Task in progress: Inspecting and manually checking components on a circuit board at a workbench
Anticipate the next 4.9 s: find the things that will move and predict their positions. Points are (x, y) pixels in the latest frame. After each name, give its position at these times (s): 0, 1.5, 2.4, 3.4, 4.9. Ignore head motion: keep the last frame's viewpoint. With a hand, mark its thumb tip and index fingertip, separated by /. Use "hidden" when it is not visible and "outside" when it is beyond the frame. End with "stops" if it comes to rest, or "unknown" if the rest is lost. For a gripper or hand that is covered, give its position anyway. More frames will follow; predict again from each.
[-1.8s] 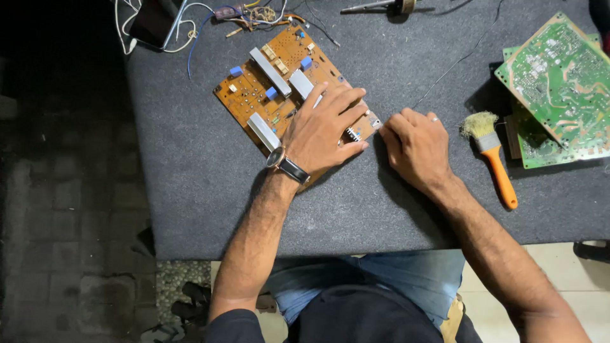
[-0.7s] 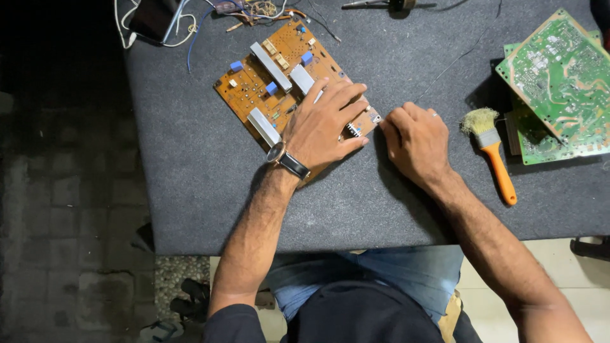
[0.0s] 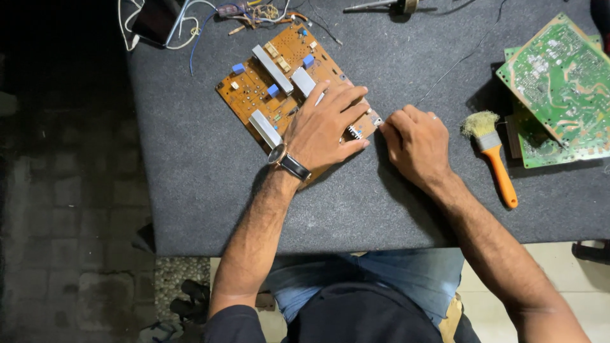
small metal scraper blade: hidden (415, 104) (391, 122) stops
left hand: (370, 143)/(368, 108) (369, 139)/(385, 126) (369, 142)/(376, 109) stops
right hand: (384, 127)/(393, 128) (414, 109)/(417, 105) (394, 122)/(397, 120) stops

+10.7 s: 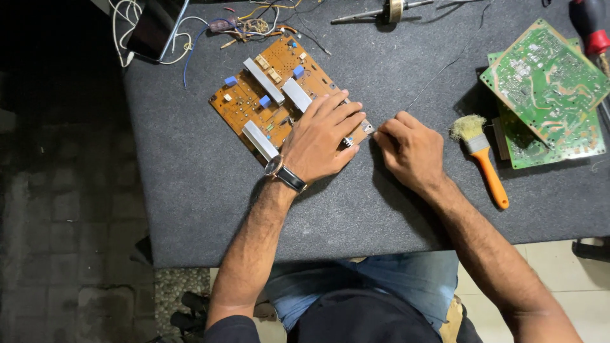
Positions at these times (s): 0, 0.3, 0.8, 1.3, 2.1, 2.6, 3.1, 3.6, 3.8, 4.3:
small metal scraper blade: hidden hidden hidden hidden hidden hidden (392, 118) (382, 125) stops
right hand: (377, 137)/(383, 135) (378, 134)/(384, 134) (379, 134)/(386, 133) (378, 135)/(384, 135) (375, 137)/(383, 137) (395, 124)/(398, 126) (395, 121)/(397, 118) (387, 128)/(389, 124) stops

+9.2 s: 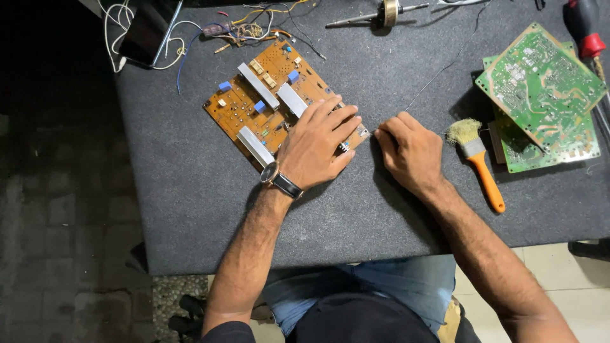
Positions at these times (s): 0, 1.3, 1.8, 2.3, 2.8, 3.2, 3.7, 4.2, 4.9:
right hand: (378, 134)/(383, 132) (393, 126)/(394, 132) (395, 127)/(397, 133) (391, 130)/(393, 133) (391, 130)/(393, 134) (389, 131)/(391, 133) stops

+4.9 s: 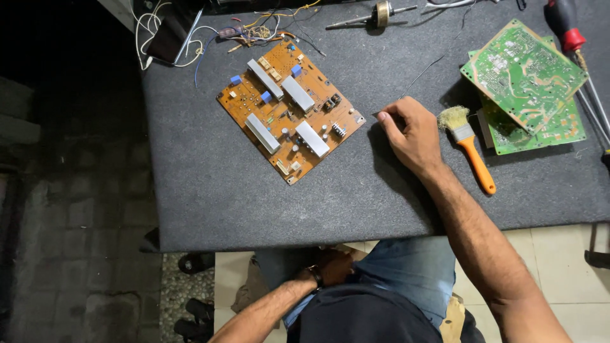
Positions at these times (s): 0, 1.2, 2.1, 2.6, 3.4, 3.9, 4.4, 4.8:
brown circuit board with silver heatsinks: (291, 110) (291, 110) (293, 108) (290, 99) (329, 90) (335, 96) stops
small metal scraper blade: (377, 114) (377, 115) (379, 113) (380, 114) (377, 121) (363, 138) (351, 162) (345, 168)
left hand: (355, 272)/(353, 258) (359, 263)/(355, 264) (273, 126)/(254, 132) (262, 123)/(252, 130) (296, 76)/(287, 72) (304, 94)/(282, 78) (334, 139)/(294, 91) (332, 137)/(294, 91)
right hand: (382, 115)/(384, 117) (382, 114)/(383, 115) (384, 114)/(386, 116) (386, 114)/(387, 114) (383, 121)/(383, 126) (368, 139)/(369, 140) (355, 165)/(355, 163) (349, 169)/(353, 170)

